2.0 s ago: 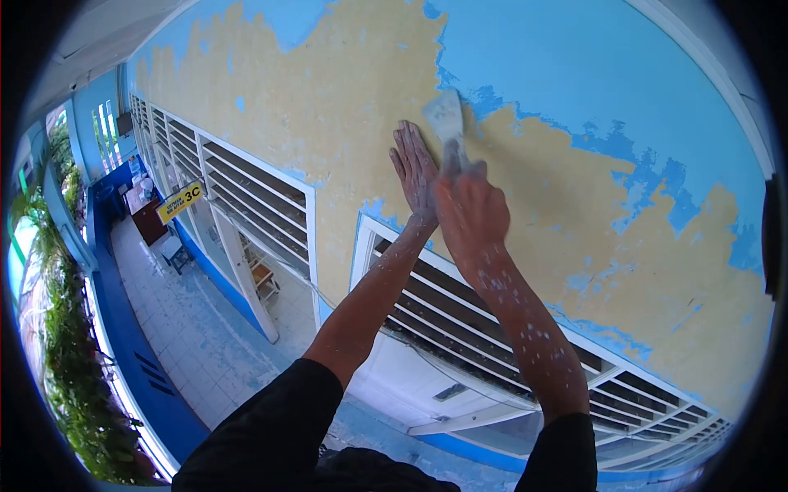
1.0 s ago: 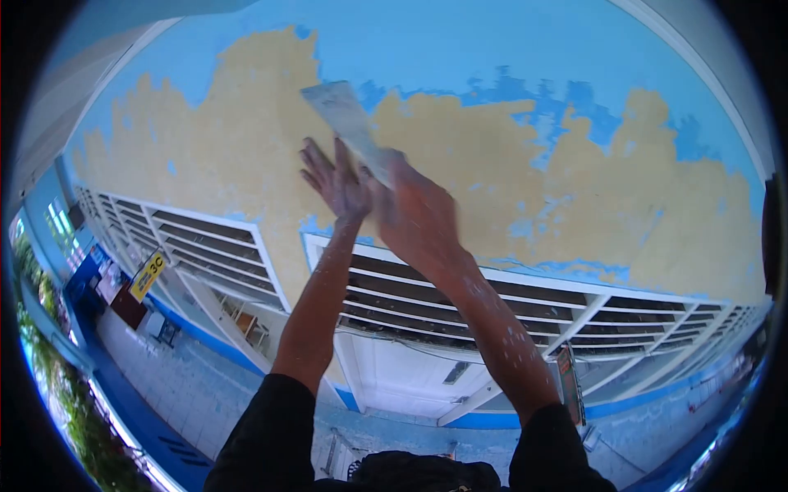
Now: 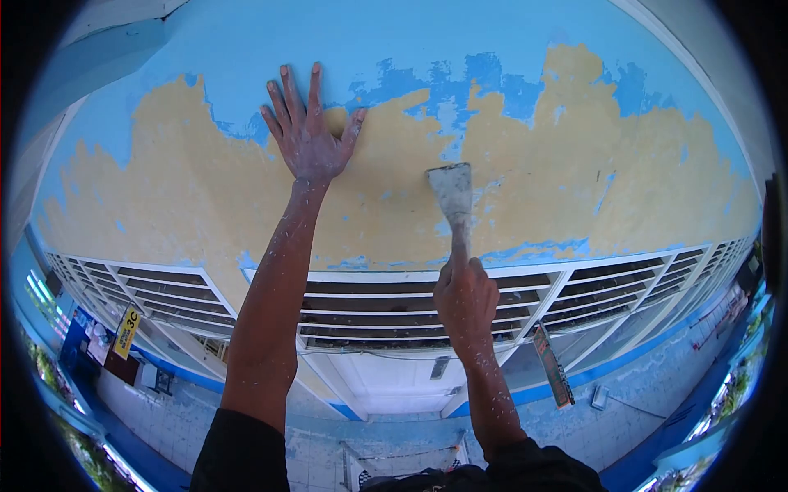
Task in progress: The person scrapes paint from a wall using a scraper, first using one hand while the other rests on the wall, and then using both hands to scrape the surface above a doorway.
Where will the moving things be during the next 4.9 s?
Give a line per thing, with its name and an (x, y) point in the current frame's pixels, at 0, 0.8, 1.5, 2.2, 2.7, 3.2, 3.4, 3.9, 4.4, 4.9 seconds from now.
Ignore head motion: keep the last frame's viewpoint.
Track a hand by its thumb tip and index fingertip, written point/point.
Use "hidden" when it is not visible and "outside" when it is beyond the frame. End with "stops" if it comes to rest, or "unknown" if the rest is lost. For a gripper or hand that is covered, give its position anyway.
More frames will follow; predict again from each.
metal paint scraper: (458, 218) (468, 203) (471, 193) (471, 166) (462, 182) (479, 184) (479, 185) (481, 175) (481, 175) (485, 128)
right hand: (454, 267)/(465, 227) (467, 255)/(477, 214) (471, 241)/(477, 202) (464, 206)/(492, 175) (476, 216)/(456, 228) (480, 230)/(479, 208) (481, 228)/(481, 211) (484, 223)/(481, 213) (486, 218)/(481, 210) (490, 177)/(488, 158)

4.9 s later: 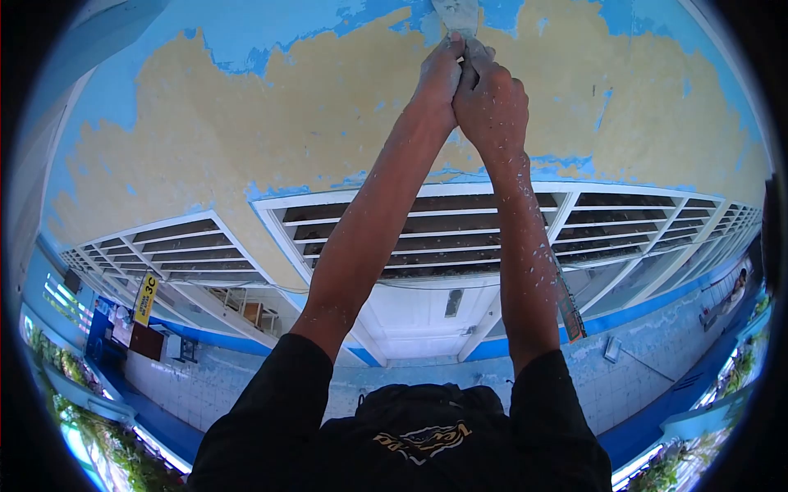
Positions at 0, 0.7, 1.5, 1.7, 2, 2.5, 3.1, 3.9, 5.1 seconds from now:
metal paint scraper: (462, 30) (464, 45) (454, 53) (457, 85) (450, 90) (441, 68) (435, 75) (427, 51) (404, 62)
left hand: (452, 34)/(476, 44) (459, 47)/(479, 51) (447, 57)/(468, 67) (449, 88)/(468, 97) (444, 97)/(463, 102) (437, 75)/(454, 81) (429, 80)/(448, 84) (419, 62)/(439, 68) (396, 73)/(418, 78)
right hand: (469, 68)/(468, 55) (474, 78)/(472, 72) (462, 98)/(460, 93) (462, 125)/(461, 116) (456, 132)/(455, 118) (449, 110)/(450, 98) (441, 114)/(441, 107) (431, 96)/(432, 93) (411, 104)/(413, 78)

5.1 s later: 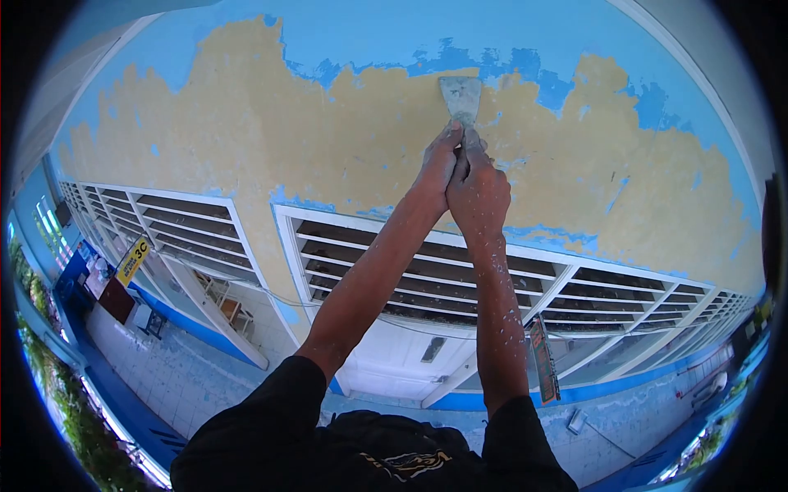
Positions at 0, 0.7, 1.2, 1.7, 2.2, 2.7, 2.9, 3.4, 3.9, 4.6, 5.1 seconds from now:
metal paint scraper: (464, 119) (455, 110) (452, 93) (444, 121) (443, 90) (439, 102) (439, 75) (436, 101) (429, 112) (420, 95) (416, 112)
left hand: (454, 127)/(470, 137) (446, 116)/(466, 126) (442, 99)/(464, 109) (435, 121)/(456, 132) (433, 97)/(456, 107) (429, 103)/(453, 114) (430, 82)/(453, 91) (426, 106)/(449, 115) (419, 114)/(441, 121) (412, 105)/(435, 114) (405, 116)/(429, 126)
right hand: (462, 160)/(469, 137) (455, 149)/(460, 126) (452, 131)/(458, 117) (446, 159)/(449, 138) (446, 130)/(452, 108) (441, 137)/(443, 118) (443, 113)/(446, 96) (438, 136)/(442, 113) (430, 151)/(435, 126) (422, 134)/(426, 110) (416, 147)/(420, 125)

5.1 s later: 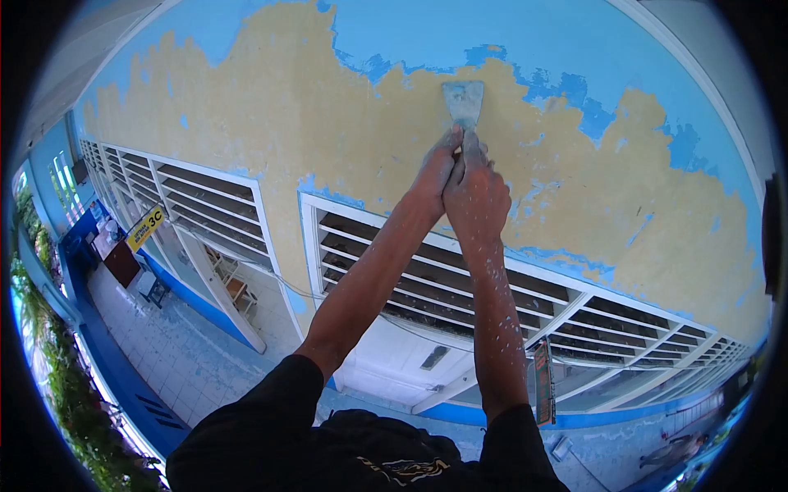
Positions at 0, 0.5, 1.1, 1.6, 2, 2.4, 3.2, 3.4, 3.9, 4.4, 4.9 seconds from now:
metal paint scraper: (465, 122) (479, 91) (473, 99) (466, 81) (465, 99) (466, 97) (495, 82) (495, 81) (488, 67) (488, 46) (475, 66)
left hand: (453, 124)/(476, 137) (467, 97)/(490, 111) (463, 102)/(483, 111) (458, 90)/(480, 99) (455, 97)/(478, 107) (454, 93)/(478, 106) (483, 84)/(504, 99) (480, 81)/(503, 97) (474, 68)/(497, 82) (478, 50)/(501, 61) (464, 71)/(486, 79)
right hand: (462, 157)/(469, 136) (478, 129)/(482, 110) (474, 134)/(477, 115) (468, 119)/(472, 99) (466, 128)/(469, 111) (467, 129)/(470, 110) (494, 116)/(497, 99) (492, 116)/(495, 100) (486, 101)/(494, 93) (488, 78)/(491, 67) (475, 95)/(477, 82)

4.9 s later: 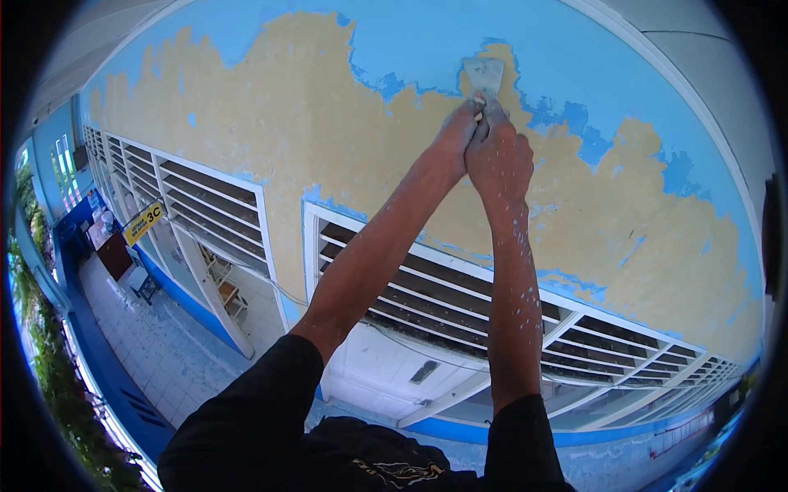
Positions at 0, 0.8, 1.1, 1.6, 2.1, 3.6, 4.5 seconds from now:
metal paint scraper: (485, 92) (473, 87) (479, 56) (475, 64) (467, 67) (457, 144) (445, 119)
left hand: (474, 96)/(494, 105) (463, 92)/(484, 106) (472, 56)/(494, 68) (466, 63)/(489, 76) (456, 65)/(480, 74) (447, 144)/(468, 156) (435, 123)/(456, 135)
right hand: (484, 121)/(487, 108) (472, 117)/(476, 103) (480, 82)/(485, 76) (476, 85)/(478, 81) (465, 87)/(469, 88) (455, 175)/(460, 159) (447, 154)/(452, 141)

